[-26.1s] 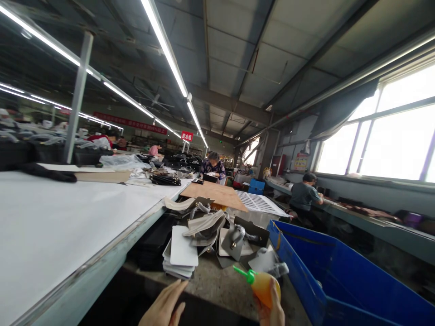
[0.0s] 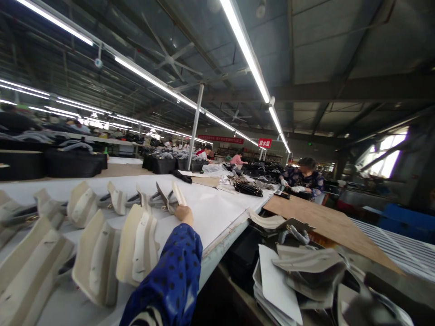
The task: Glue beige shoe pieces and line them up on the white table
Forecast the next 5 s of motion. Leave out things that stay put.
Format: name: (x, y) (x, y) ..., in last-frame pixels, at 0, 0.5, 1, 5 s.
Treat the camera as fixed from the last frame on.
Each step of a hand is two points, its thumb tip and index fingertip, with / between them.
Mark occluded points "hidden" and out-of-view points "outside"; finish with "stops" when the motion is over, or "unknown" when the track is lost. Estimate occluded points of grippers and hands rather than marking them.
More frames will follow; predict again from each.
beige and dark grey piece with handle: hidden outside outside (303, 309)

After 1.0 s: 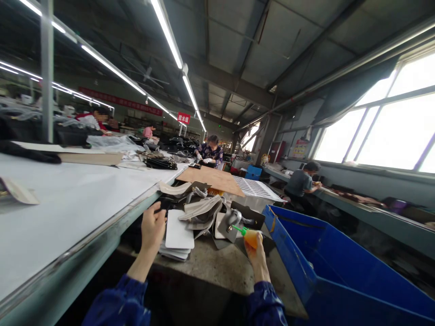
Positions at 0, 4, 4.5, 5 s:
glue bottle with green nozzle: (251, 238) (200, 269) (212, 259) hidden
beige and dark grey piece with handle: (235, 223) (190, 239) (187, 241) (187, 242)
left hand: (164, 207)/(160, 202) (159, 254)/(164, 248) (157, 255)/(160, 248) (150, 259)/(160, 252)
right hand: (258, 232)/(254, 232) (191, 266)/(224, 242) (194, 263)/(225, 242) unknown

